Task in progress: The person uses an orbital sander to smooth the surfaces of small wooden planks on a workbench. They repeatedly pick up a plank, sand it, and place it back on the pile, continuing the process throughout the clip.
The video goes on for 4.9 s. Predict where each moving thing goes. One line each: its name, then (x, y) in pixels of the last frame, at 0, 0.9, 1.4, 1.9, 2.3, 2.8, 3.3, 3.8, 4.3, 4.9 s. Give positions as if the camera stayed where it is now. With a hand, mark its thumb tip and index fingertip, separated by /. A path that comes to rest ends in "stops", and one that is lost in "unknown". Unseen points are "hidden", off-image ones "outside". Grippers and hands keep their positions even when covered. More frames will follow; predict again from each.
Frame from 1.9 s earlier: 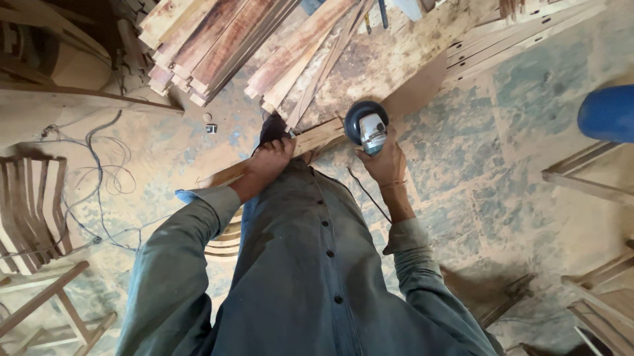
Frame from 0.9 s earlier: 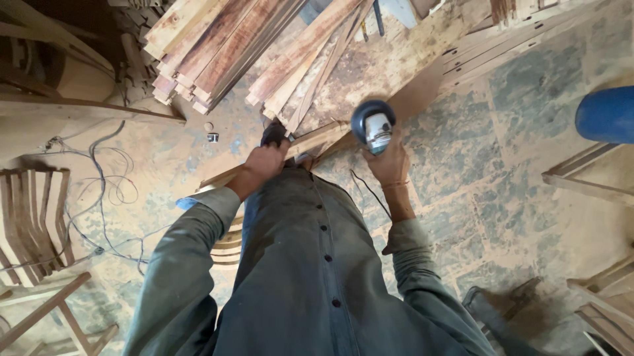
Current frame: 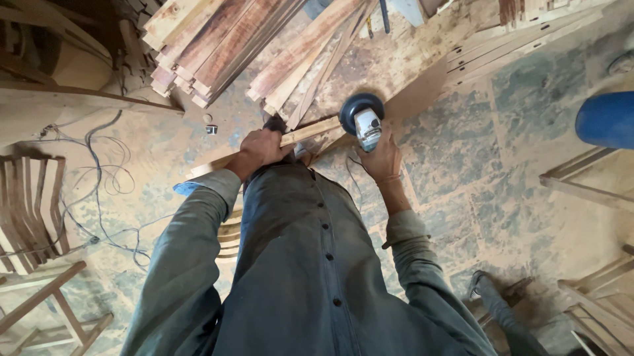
handheld sander with black disc: (365, 123) (368, 131) (367, 125) (361, 118) (390, 143) (398, 171) (403, 187) (402, 188) (406, 188) (404, 176)
pale wooden plank: (267, 147) (273, 158) (271, 155) (273, 147) (280, 146) (340, 61) (355, 63) (338, 75) stops
dark reddish-brown wooden plank: (326, 65) (326, 65) (326, 65) (326, 65) (326, 65) (332, 64) (338, 63) (346, 61) (329, 65) (329, 65)
left hand: (295, 147)/(276, 143) (282, 152)/(285, 138) (281, 160)/(282, 144) (281, 154)/(277, 145) (296, 145)/(284, 134) (343, 72)/(330, 47) (358, 70)/(346, 37) (327, 70)/(322, 52) (333, 93)/(337, 64) outside
right hand: (355, 146)/(383, 120) (359, 156)/(390, 124) (357, 151)/(388, 123) (350, 142)/(380, 116) (371, 162)/(409, 147) (377, 187)/(415, 179) (381, 199)/(418, 197) (382, 199)/(419, 198) (384, 199)/(420, 197) (383, 188)/(421, 183)

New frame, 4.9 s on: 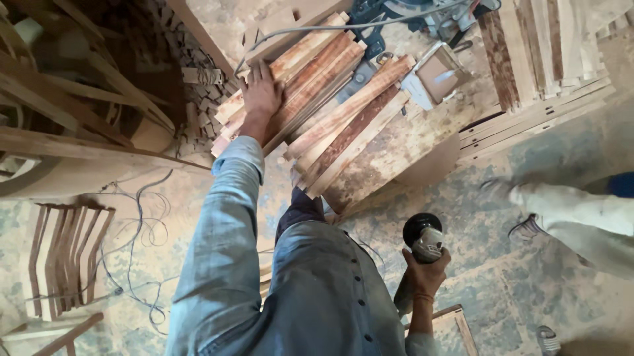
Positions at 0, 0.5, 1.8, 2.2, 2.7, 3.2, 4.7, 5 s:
handheld sander with black disc: (425, 238) (414, 233) (422, 236) (421, 220) (397, 195) (388, 189) (394, 195) (391, 195)
light wooden plank with reddish patches: (277, 69) (278, 121) (304, 218) (302, 225) (306, 216) (304, 217) (304, 223) (304, 223)
left hand: (285, 79)/(259, 53) (250, 144)/(270, 144) (320, 212)/(323, 196) (325, 220)/(309, 214) (325, 209)/(312, 212) (325, 208)/(313, 210) (332, 223)/(311, 215) (332, 222)/(311, 215)
right hand: (405, 249)/(442, 247) (394, 248)/(432, 242) (402, 247)/(436, 242) (402, 233)/(441, 225) (382, 214)/(414, 197) (376, 210)/(405, 187) (381, 215)/(410, 193) (381, 216)/(410, 192)

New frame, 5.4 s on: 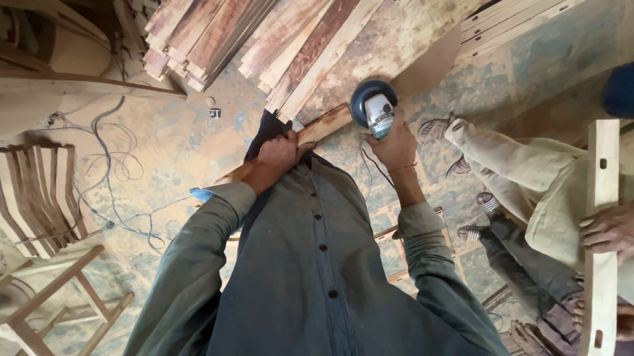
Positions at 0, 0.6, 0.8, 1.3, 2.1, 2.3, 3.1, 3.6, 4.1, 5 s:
handheld sander with black disc: (375, 110) (388, 103) (377, 101) (371, 100) (385, 107) (377, 111) (370, 101) (402, 124) (416, 160) (421, 148)
light wooden plank with reddish patches: (281, 149) (284, 142) (281, 139) (280, 140) (285, 145) (283, 147) (278, 140) (295, 105) (332, 42) (322, 44)
left hand: (311, 146)/(289, 140) (303, 131)/(291, 136) (301, 127)/(289, 132) (302, 129)/(288, 132) (308, 142)/(289, 130) (314, 147)/(289, 139) (297, 126)/(292, 139) (309, 112)/(295, 83) (318, 38)/(328, 9) outside
right hand: (364, 135)/(396, 105) (369, 127)/(408, 100) (363, 128)/(397, 100) (359, 128)/(390, 103) (369, 131)/(406, 102) (364, 137)/(400, 104) (356, 127)/(384, 108) (381, 141)/(421, 128) (393, 172)/(434, 169) (399, 160)/(440, 154)

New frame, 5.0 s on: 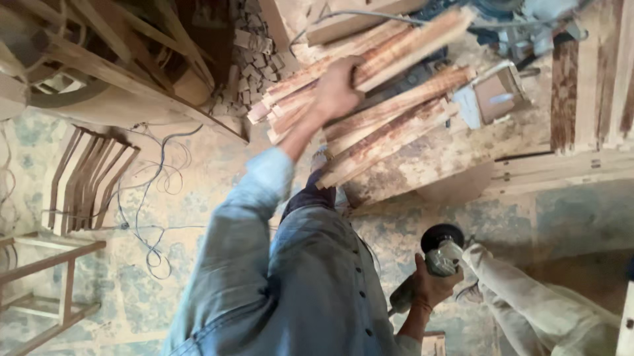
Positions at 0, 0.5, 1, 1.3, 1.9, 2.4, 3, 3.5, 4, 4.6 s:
handheld sander with black disc: (442, 251) (443, 252) (437, 256) (436, 248) (416, 202) (412, 194) (412, 195) (419, 199) (414, 204) (414, 203)
reddish-streaked wooden plank: (371, 71) (352, 217) (326, 205) (321, 214) (319, 203) (318, 205) (320, 205) (320, 206) (317, 212) (318, 213)
left hand: (361, 91)/(364, 57) (357, 216)/(372, 200) (339, 195)/(338, 195) (331, 221)/(323, 211) (335, 201)/(317, 204) (337, 201)/(319, 203) (338, 203)/(320, 206) (337, 205)/(322, 204) (340, 219)/(321, 204) (340, 220)/(322, 207)
right hand: (419, 254)/(459, 264) (417, 255)/(457, 265) (414, 263)/(450, 269) (415, 256)/(455, 261) (398, 218)/(432, 209) (393, 211)/(427, 199) (393, 213)/(428, 201) (398, 216)/(436, 203) (395, 221)/(430, 209) (398, 223)/(435, 205)

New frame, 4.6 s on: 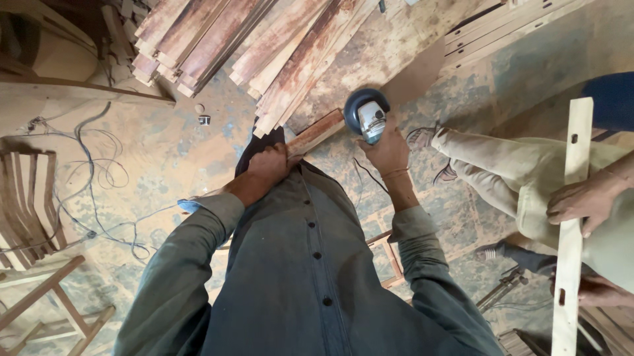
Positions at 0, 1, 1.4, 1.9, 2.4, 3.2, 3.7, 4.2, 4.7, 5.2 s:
handheld sander with black disc: (369, 116) (375, 109) (361, 104) (367, 108) (371, 109) (391, 136) (392, 180) (415, 194) (461, 178) (501, 166)
reddish-streaked wooden plank: (274, 159) (276, 154) (274, 152) (274, 153) (272, 156) (275, 154) (320, 49) (333, 46) (330, 57) (330, 57)
left hand: (300, 158)/(277, 151) (289, 143)/(281, 150) (288, 140)/(273, 153) (289, 141)/(273, 153) (293, 147)/(276, 152) (296, 153)/(272, 147) (316, 80)/(298, 51) (355, 52)/(354, 24) outside outside
right hand: (358, 143)/(391, 110) (362, 134)/(397, 103) (352, 132)/(380, 101) (359, 133)/(391, 102) (362, 136)/(390, 106) (373, 157)/(410, 139) (373, 191)/(408, 188) (394, 200)/(426, 208) (444, 188)/(472, 190) (486, 177)/(514, 175)

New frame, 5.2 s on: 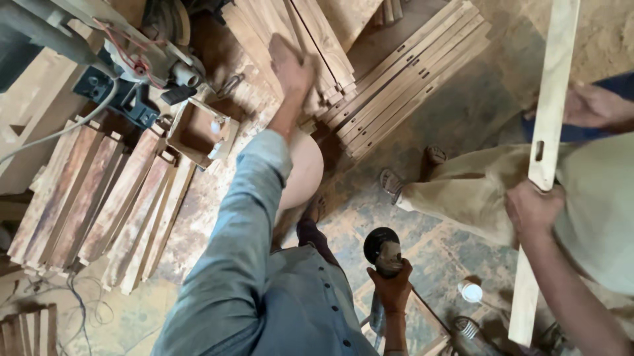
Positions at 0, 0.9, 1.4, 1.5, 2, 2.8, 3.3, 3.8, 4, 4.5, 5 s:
handheld sander with black disc: (385, 253) (382, 238) (374, 252) (376, 253) (360, 243) (297, 247) (243, 238) (220, 241) (218, 241) (229, 237) (222, 244)
tan wooden plank: (269, 64) (254, 143) stops
tan wooden plank with tenon ends: hidden (265, 63) (268, 66) (271, 65) (267, 153) (185, 286) (186, 284) (184, 286) (185, 286) (181, 285) (174, 291)
left hand: (314, 44)/(266, 17) (317, 78)/(279, 66) (301, 71)/(288, 71) (296, 83)/(294, 77) (265, 192)/(263, 181) (189, 297)/(179, 292) (190, 296)/(177, 290) (190, 292)/(178, 286) (189, 292)/(178, 285) (182, 297)/(177, 279) (169, 301)/(176, 277)
right hand: (369, 269)/(403, 258) (368, 255)/(402, 241) (360, 271)/(394, 258) (360, 270)/(395, 258) (347, 263)/(380, 246) (288, 269)/(312, 242) (241, 261)/(256, 232) (222, 264)/(232, 236) (221, 263)/(229, 234) (229, 259)/(240, 233) (229, 266)/(234, 234)

